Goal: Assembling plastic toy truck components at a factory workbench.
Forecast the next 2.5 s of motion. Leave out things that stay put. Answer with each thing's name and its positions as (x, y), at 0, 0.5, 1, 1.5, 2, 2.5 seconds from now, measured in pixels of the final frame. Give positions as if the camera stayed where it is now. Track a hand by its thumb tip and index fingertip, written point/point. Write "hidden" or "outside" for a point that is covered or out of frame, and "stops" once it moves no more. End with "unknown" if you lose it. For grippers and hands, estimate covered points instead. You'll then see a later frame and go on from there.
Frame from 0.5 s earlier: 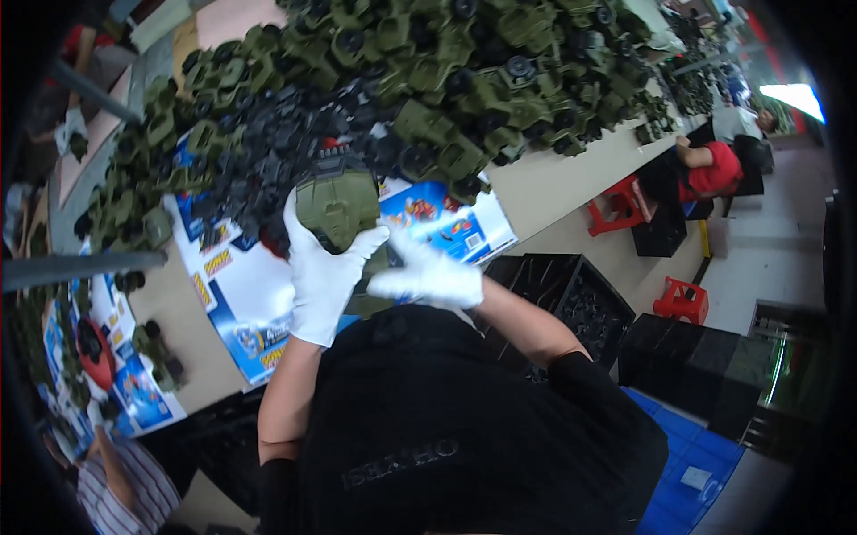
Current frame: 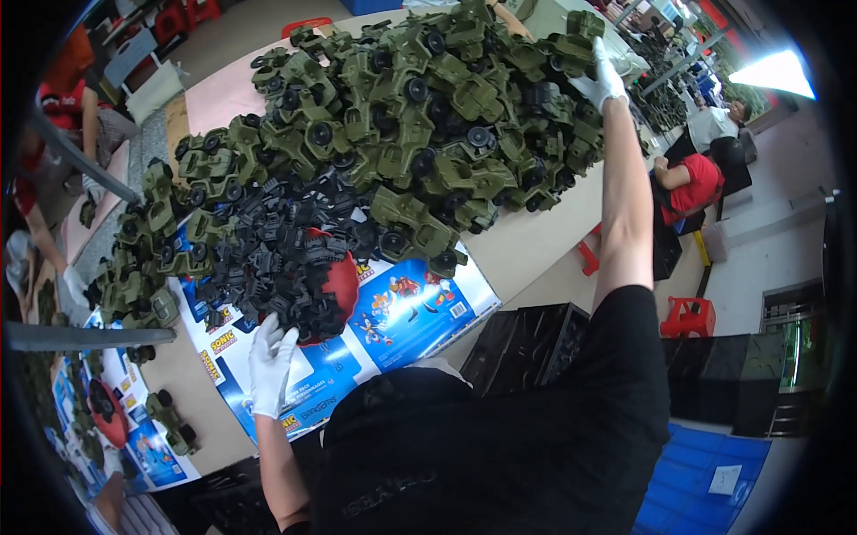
green toy truck with black wheels: (171, 421) (164, 417) (181, 420) (278, 418) (280, 408) (263, 406)
black plastic truck part: hidden hidden hidden hidden (313, 252) (311, 313)
left hand: (292, 330)/(270, 310) (180, 414)/(162, 431) (179, 409)/(164, 403) (285, 414)/(287, 389) (308, 393)/(298, 369) (314, 386)/(310, 331)
right hand: (603, 51)/(599, 59) (530, 147)/(531, 139) (495, 190)/(501, 179) (303, 282)/(311, 250) (323, 248)/(308, 233) (321, 320)/(309, 292)

